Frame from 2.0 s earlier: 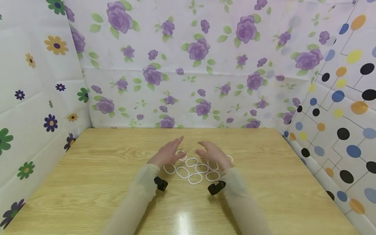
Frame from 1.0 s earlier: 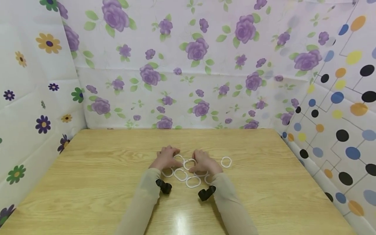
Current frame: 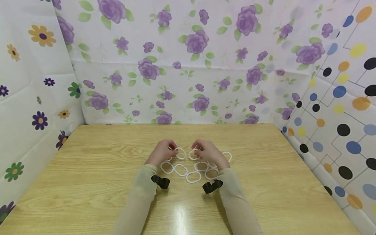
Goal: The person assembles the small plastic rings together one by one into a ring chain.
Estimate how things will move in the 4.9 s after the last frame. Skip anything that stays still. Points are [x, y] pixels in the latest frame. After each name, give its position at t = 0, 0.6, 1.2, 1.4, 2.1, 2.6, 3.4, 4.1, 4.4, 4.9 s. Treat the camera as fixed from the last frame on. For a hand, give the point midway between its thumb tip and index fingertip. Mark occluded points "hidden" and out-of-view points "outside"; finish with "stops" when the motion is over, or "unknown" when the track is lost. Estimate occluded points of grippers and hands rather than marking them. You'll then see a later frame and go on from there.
white plastic ring: [180, 153] [181, 151] [182, 150] [184, 151] [187, 156] [184, 153] [181, 153] [184, 156] [186, 157] [188, 158]
white plastic ring: [193, 154] [191, 153] [191, 154] [190, 153] [191, 148] [185, 147] stops
white plastic ring: [212, 164] [212, 164] [212, 164] [212, 164] [212, 164] [212, 164] [212, 164] [221, 165] stops
left hand: [176, 150] [178, 148] [181, 148] [182, 149] [183, 148] [179, 145] stops
right hand: [192, 149] [190, 147] [189, 148] [189, 148] [190, 144] [187, 146] [206, 157] [209, 161] [216, 162] [216, 160]

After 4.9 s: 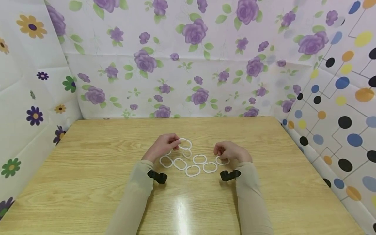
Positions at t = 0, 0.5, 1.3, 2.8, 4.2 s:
white plastic ring: [187, 153] [186, 153] [189, 149] [194, 150] [186, 154]
white plastic ring: [222, 160] [213, 151] [202, 137] [196, 136] [189, 137]
left hand: [179, 142] [178, 142] [182, 142] [187, 141] [181, 140]
right hand: [215, 155] [211, 148] [203, 136] [195, 136] [191, 138]

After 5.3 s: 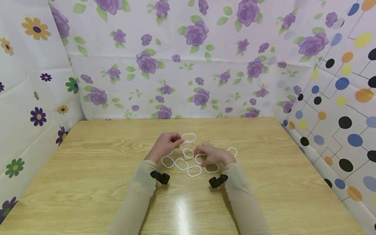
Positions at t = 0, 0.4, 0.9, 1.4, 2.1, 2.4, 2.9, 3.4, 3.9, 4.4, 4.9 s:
white plastic ring: [188, 153] [192, 155] [192, 155] [194, 155] [194, 155] [194, 156] [197, 155] [197, 155] [199, 153] [196, 156] [203, 159]
white plastic ring: [187, 146] [190, 149] [191, 149] [192, 150] [192, 151] [192, 151] [194, 152] [194, 151] [195, 151] [194, 154] [198, 159]
white plastic ring: [189, 138] [191, 141] [191, 142] [192, 143] [193, 143] [194, 142] [195, 141] [195, 142] [197, 143] [196, 147] [198, 152]
white plastic ring: [201, 159] [201, 157] [202, 145] [201, 137] [198, 133] [199, 130] [197, 130] [195, 134] [197, 137] [204, 139] [196, 139]
left hand: [181, 141] [184, 143] [184, 144] [185, 144] [186, 145] [186, 145] [188, 144] [189, 145] [190, 145] [187, 145] [193, 145]
right hand: [196, 160] [197, 155] [200, 145] [201, 138] [199, 135] [200, 132] [197, 133] [195, 137] [199, 135] [203, 133] [194, 142]

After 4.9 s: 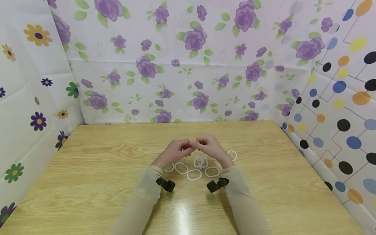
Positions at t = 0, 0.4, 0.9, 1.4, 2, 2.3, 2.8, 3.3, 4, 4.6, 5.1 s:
white plastic ring: [198, 162] [193, 160] [195, 160] [194, 159] [190, 157] [190, 157] [190, 158] [190, 158] [190, 158] [192, 159] [197, 163]
white plastic ring: [197, 155] [194, 151] [195, 152] [192, 149] [190, 149] [189, 150] [190, 150] [190, 149] [191, 150] [192, 153] [195, 157]
white plastic ring: [196, 142] [189, 142] [192, 145] [188, 142] [188, 143] [189, 144] [188, 144] [189, 143] [190, 143] [194, 146] [193, 149]
white plastic ring: [232, 155] [232, 155] [232, 155] [232, 155] [231, 156] [231, 158] [231, 157] [223, 151] [216, 146] [205, 147] [202, 147]
left hand: [193, 148] [186, 140] [190, 149] [185, 146] [185, 146] [185, 147] [184, 147] [185, 147] [186, 147] [189, 150] [188, 151]
right hand: [194, 145] [192, 144] [194, 140] [202, 141] [224, 154] [223, 157] [225, 157] [220, 145] [210, 138] [200, 139] [197, 140]

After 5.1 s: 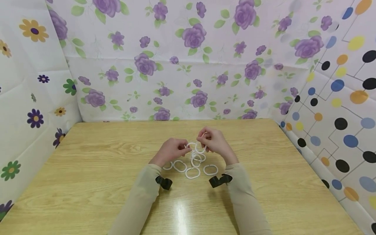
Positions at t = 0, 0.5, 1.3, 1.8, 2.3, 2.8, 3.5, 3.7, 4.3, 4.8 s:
white plastic ring: [199, 157] [200, 156] [200, 157] [196, 154] [191, 149] [186, 145] stops
white plastic ring: [196, 161] [197, 163] [196, 163] [192, 159] hidden hidden [182, 150] stops
white plastic ring: [194, 155] [194, 156] [192, 157] [187, 155] [183, 151] [178, 147] [177, 148] [177, 148] [177, 148] hidden
white plastic ring: [192, 148] [192, 150] [193, 148] [185, 145] [184, 144] hidden hidden hidden hidden hidden
white plastic ring: [201, 145] [199, 145] [195, 140] [186, 137] [185, 134] [177, 131] [180, 134] [180, 135] [181, 137] [185, 139]
white plastic ring: [180, 166] [180, 166] [180, 166] [180, 166] [180, 166] [180, 166] [185, 171] [185, 169] [193, 162] [193, 142]
left hand: [187, 149] [190, 149] [188, 144] [180, 139] [178, 136] [172, 134] [175, 137] [175, 137] [176, 139] [180, 141]
right hand: [196, 138] [193, 142] [194, 133] [190, 135] [185, 153] [176, 167] [180, 173] [182, 172] [188, 155] [191, 138]

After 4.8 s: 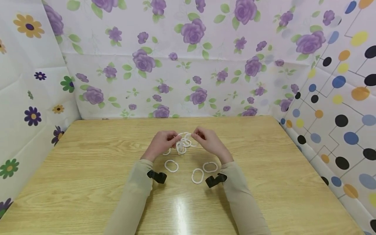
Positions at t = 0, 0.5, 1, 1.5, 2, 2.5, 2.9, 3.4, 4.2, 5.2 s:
white plastic ring: [193, 140] [193, 134] [192, 135] [189, 133] [189, 130] [186, 135] [185, 136] [184, 137] [179, 133] [178, 137]
left hand: [179, 139] [184, 143] [185, 143] [187, 143] [182, 139] [182, 136] [181, 136] [180, 137] [173, 133] [173, 138]
right hand: [190, 136] [193, 131] [191, 133] [189, 133] [189, 133] [188, 134] [187, 137] [187, 137] [180, 143] [167, 164]

